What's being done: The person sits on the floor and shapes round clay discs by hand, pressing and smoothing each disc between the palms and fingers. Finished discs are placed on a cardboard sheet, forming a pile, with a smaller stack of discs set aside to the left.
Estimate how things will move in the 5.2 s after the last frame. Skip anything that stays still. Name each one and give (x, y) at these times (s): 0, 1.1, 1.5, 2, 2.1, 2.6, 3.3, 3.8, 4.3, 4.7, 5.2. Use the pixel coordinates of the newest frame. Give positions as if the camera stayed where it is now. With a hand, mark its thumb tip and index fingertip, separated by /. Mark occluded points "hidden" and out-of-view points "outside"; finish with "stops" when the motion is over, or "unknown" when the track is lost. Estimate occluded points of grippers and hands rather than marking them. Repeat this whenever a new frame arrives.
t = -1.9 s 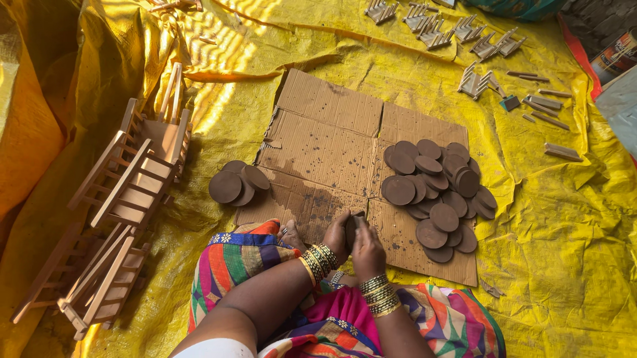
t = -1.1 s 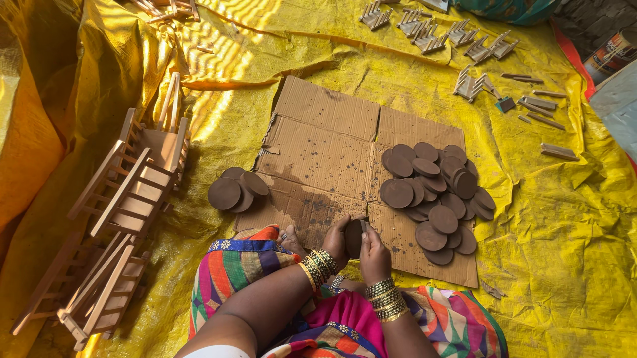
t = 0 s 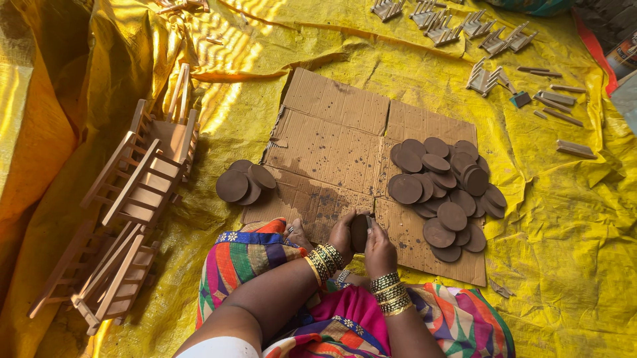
small dark sandpaper piece: (368, 223) (363, 225) (355, 227) (364, 223) (368, 223) (369, 224) (372, 221) (373, 222) (377, 223) (371, 224) (365, 227)

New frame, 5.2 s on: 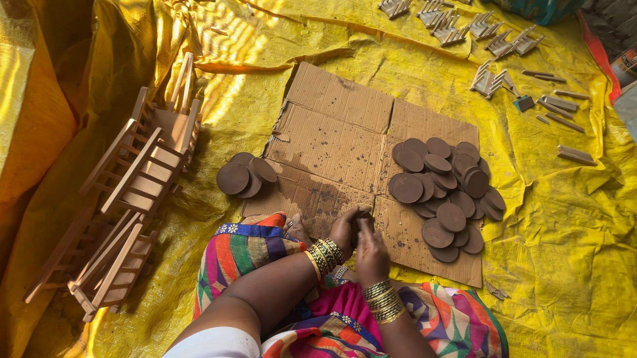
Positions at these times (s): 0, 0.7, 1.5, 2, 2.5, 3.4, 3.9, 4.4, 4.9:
round dark brown disc: (361, 224) (359, 229) (360, 229) (365, 221) (354, 211) (350, 221) (354, 231) (347, 230) (348, 212)
small dark sandpaper piece: (363, 225) (370, 220) (371, 219) (364, 224) (356, 222) (360, 213) (372, 219) (358, 225) (348, 221)
left hand: (355, 204)/(371, 208) (354, 207)/(368, 214) (357, 209)/(370, 216) (359, 200)/(377, 204) (346, 190)/(367, 194) (345, 192)/(360, 197) (350, 212)/(357, 210) (338, 208)/(359, 216) (339, 193)/(352, 195)
right hand: (360, 234)/(364, 216) (362, 234)/(365, 219) (364, 232)/(367, 217) (364, 235)/(367, 216) (353, 231)/(357, 210) (360, 219)/(361, 205) (368, 220)/(369, 211) (356, 234)/(354, 226) (352, 235)/(352, 215)

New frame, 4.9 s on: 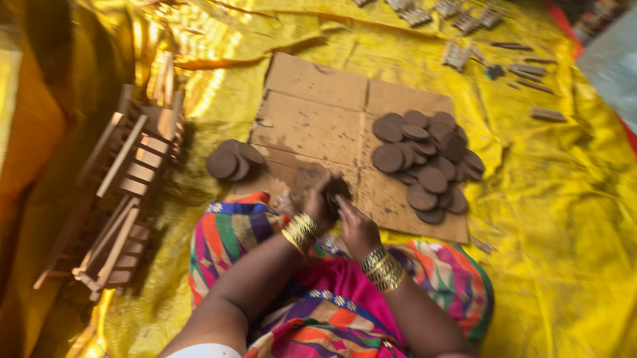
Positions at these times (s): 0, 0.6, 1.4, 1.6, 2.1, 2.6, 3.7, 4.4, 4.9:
round dark brown disc: (337, 193) (342, 215) (344, 215) (348, 215) (352, 212) (345, 212) (346, 204) stops
small dark sandpaper piece: (337, 200) (351, 209) (352, 205) (359, 202) (364, 201) (351, 212) stops
left hand: (328, 176)/(340, 177) (335, 195)/(351, 193) (347, 192)/(357, 189) (347, 194)/(361, 194) (348, 191)/(362, 191) (342, 188)/(350, 192) (338, 184)/(352, 186) (341, 185)/(358, 190) (340, 186)/(358, 190)
right hand: (343, 212)/(341, 194) (349, 220)/(347, 203) (353, 213)/(357, 203) (356, 208)/(370, 194) (365, 206)/(370, 198) (351, 218)/(352, 205) (353, 219)/(351, 204) (352, 221)/(352, 205) (350, 223)/(349, 206)

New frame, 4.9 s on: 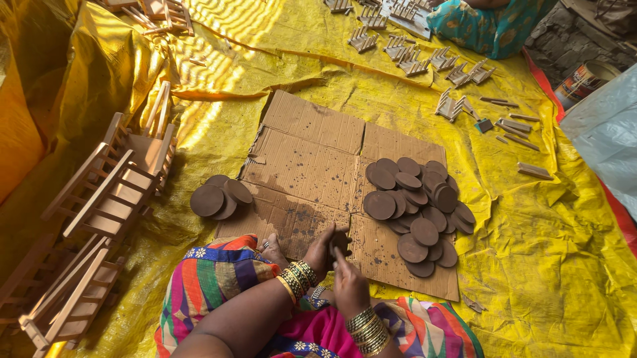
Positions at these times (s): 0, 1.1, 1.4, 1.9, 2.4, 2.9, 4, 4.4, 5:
small dark sandpaper piece: (337, 254) (341, 245) (321, 256) (330, 251) (335, 248) (344, 237) (329, 257) (336, 254) (330, 251)

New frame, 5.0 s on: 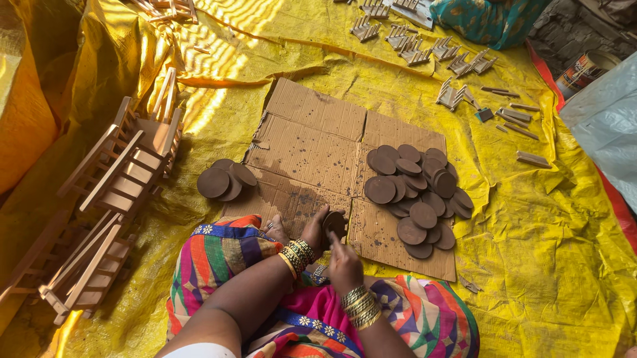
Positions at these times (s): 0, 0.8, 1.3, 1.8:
round dark brown disc: (334, 225) (334, 238) (335, 240) (343, 235)
small dark sandpaper piece: (331, 237) (348, 228) (340, 225) (337, 222)
left hand: (325, 206)/(344, 211) (341, 224)/(346, 229) (348, 243)/(349, 238) (347, 241)/(349, 227)
right hand: (334, 250)/(335, 233) (348, 234)/(349, 231) (341, 222)/(337, 214) (355, 218)/(344, 214)

